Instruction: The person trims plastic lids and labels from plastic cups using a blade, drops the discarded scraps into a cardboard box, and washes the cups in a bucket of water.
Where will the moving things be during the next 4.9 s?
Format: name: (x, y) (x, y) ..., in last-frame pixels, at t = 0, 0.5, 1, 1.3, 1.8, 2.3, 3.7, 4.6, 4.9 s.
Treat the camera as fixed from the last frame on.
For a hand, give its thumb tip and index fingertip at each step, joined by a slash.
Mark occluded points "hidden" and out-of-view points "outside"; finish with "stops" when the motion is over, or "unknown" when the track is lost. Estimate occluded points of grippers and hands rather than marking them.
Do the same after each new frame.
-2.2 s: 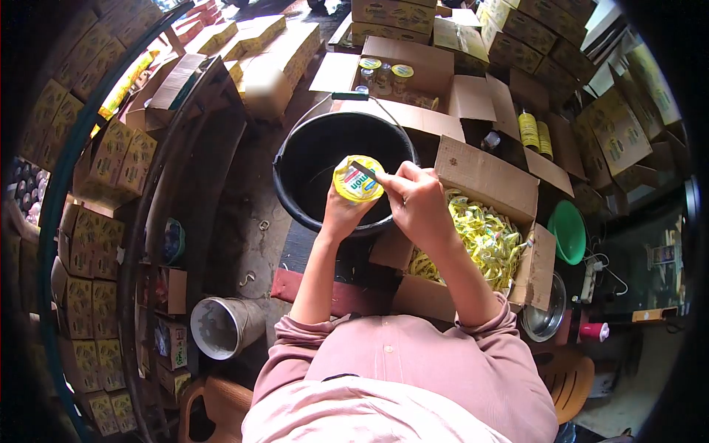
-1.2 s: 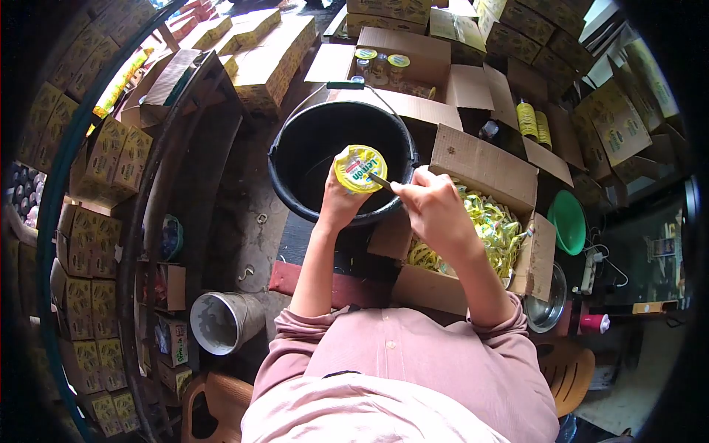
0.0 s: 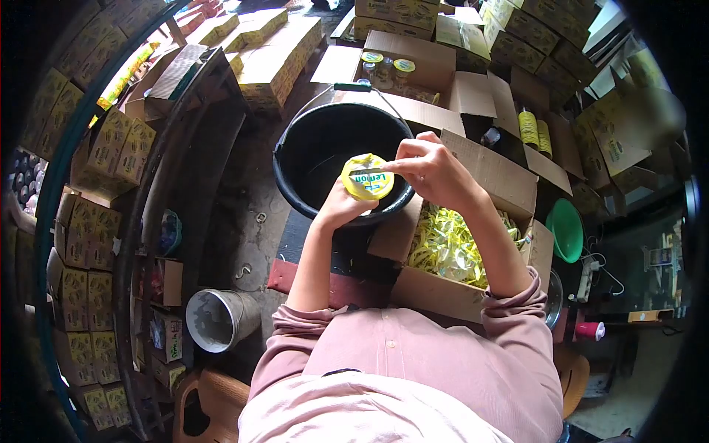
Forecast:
clear plastic cup with yellow rim: (366, 181) (369, 181) (372, 182) (370, 178) (367, 171) (349, 165) (341, 174) (324, 192) (328, 190)
flat metal blade: (369, 171) (370, 175) (386, 177) (418, 163) (422, 174) (413, 212) (446, 245) (438, 243) (454, 249)
right hand: (400, 170)/(382, 174) (398, 174)/(379, 177) (416, 172)/(402, 176) (445, 163)/(435, 163) (425, 171)/(426, 161) (418, 207)/(425, 193) (440, 264)/(450, 251) (432, 262)/(442, 249) (449, 268)/(459, 254)

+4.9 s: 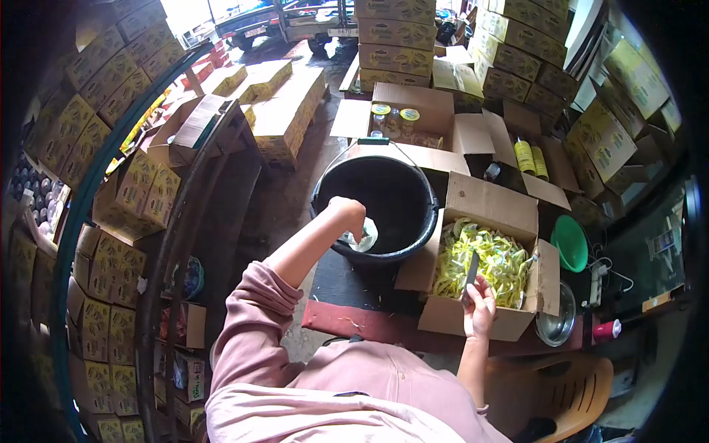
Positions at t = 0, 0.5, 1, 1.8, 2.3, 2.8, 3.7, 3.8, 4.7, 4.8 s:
clear plastic cup with yellow rim: (361, 233) (413, 196) (504, 241) (510, 260) (501, 252) (492, 266) (500, 276) (497, 271) (505, 286) (504, 281)
flat metal blade: (472, 271) (507, 280) (549, 244) (524, 258) (522, 254) (518, 255) (526, 254) stops
left hand: (355, 243)/(351, 228) (413, 207)/(403, 183) (511, 259)/(503, 223) (510, 279)/(513, 242) (503, 273)/(502, 240) (503, 280)/(502, 250) (500, 286)/(511, 274) (504, 282)/(504, 250) (505, 298)/(518, 295) (504, 293)/(515, 283)
right hand: (470, 287)/(476, 275) (503, 293)/(507, 283) (545, 257)/(549, 250) (538, 273)/(538, 262) (534, 262)/(534, 245) (524, 259)/(526, 245) (525, 260)/(534, 243) (527, 257)/(535, 242) (522, 268)/(528, 253) (525, 264)/(533, 248)

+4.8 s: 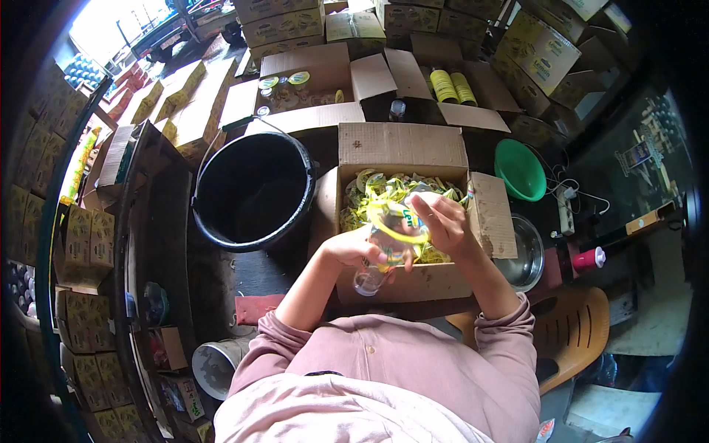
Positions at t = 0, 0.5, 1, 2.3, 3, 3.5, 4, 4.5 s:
clear plastic cup with yellow rim: (385, 245) (390, 224) (388, 233) (388, 246) (377, 233) (386, 229) (389, 236) (385, 250)
flat metal blade: (409, 206) (410, 201) (417, 209) (408, 209) (418, 212) (410, 216) (413, 216) (407, 227)
left hand: (381, 262)/(410, 242) (404, 247)/(400, 202) (396, 262)/(408, 222) (387, 265)/(412, 257) (385, 256)/(396, 214) (391, 251)/(395, 209) (395, 256)/(403, 208) (386, 255)/(413, 238)
right hand: (416, 215)/(410, 192) (426, 209)/(416, 188) (430, 216)/(421, 196) (419, 221)/(415, 193) (444, 214)/(438, 209) (437, 228)/(430, 216) (428, 226)/(420, 213) (426, 236)/(419, 223)

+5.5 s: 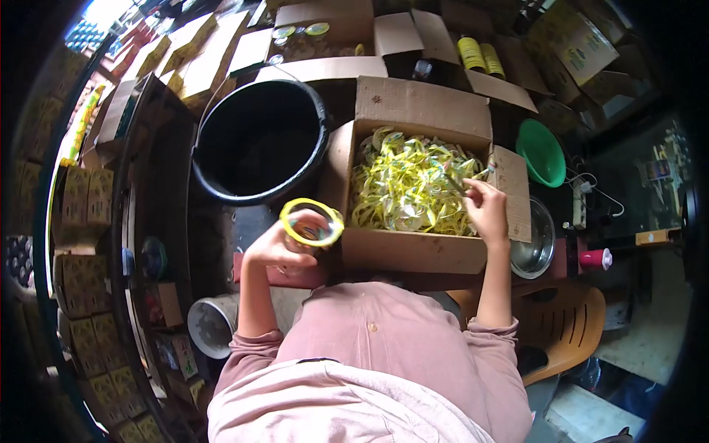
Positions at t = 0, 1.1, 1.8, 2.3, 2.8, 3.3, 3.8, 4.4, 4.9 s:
clear plastic cup with yellow rim: (308, 230) (289, 245) (389, 209) (411, 180) (416, 191) (416, 205) (417, 207) (406, 186) (416, 201)
flat metal blade: (455, 185) (466, 203) (465, 197) (472, 186) (462, 194) (448, 200) (451, 193) (453, 188) (454, 184)
left hand: (312, 264)/(324, 227) (299, 260)/(293, 238) (390, 234)/(400, 191) (426, 214)/(423, 169) (430, 223)/(423, 175) (423, 238)/(421, 189) (420, 239)/(427, 191) (421, 218)/(404, 157) (415, 233)/(406, 166)
right hand: (469, 198)/(465, 180) (465, 221)/(483, 197) (456, 215)/(468, 197) (466, 202)/(476, 192) (454, 209)/(464, 202) (462, 212)/(461, 205) (460, 206)/(462, 198) (453, 203)/(460, 193) (460, 198)/(463, 188)

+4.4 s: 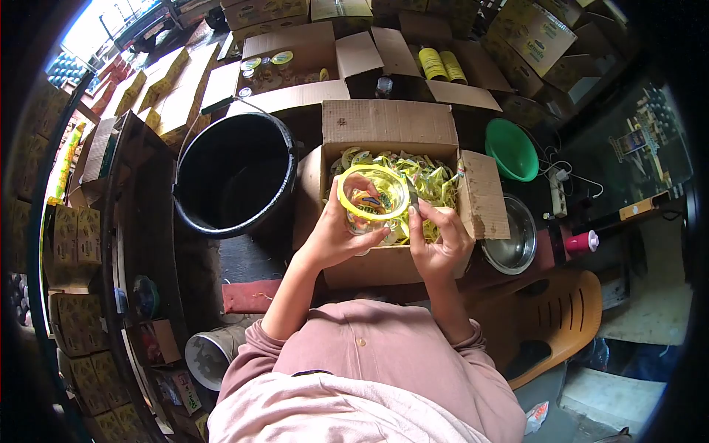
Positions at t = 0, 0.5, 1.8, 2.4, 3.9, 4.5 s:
clear plastic cup with yellow rim: (369, 202) (381, 215) (374, 205) (386, 227) stops
flat metal blade: (413, 197) (413, 193) (425, 204) (419, 199) (426, 207) (426, 206)
left hand: (387, 231)/(364, 175) (384, 245)/(368, 183) (386, 235)/(378, 175) (386, 253)/(386, 191) (391, 257)/(392, 202) (387, 264)/(396, 207)
right hand: (415, 211)/(419, 201) (422, 206)/(422, 196) (421, 220)/(428, 211) (422, 218)/(426, 209) (422, 224)/(430, 217) (422, 228)/(430, 217)

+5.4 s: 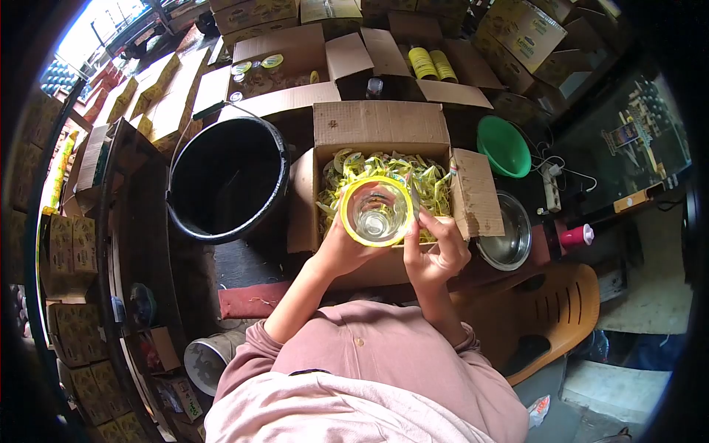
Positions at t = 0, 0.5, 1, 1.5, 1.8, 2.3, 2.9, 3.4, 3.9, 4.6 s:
clear plastic cup with yellow rim: (376, 214) (384, 227) (378, 226) (377, 220) (380, 211) (381, 221) (381, 224) (381, 227) (388, 232) (379, 209)
left hand: (396, 245)/(374, 184) (392, 258)/(388, 197) (384, 260)/(389, 199) (390, 258)/(377, 183) (395, 239)/(373, 181) (395, 242)/(375, 188) (389, 257)/(386, 196) (389, 260)/(388, 200) (389, 268)/(395, 199) (398, 236)/(386, 183)
right hand: (413, 220)/(421, 211) (417, 216)/(423, 207) (418, 221)/(421, 209) (415, 215)/(418, 199) (418, 216)/(430, 196) (415, 216)/(437, 195) (415, 218)/(432, 198) (414, 222)/(438, 193) (409, 219)/(439, 189) (417, 222)/(435, 205)

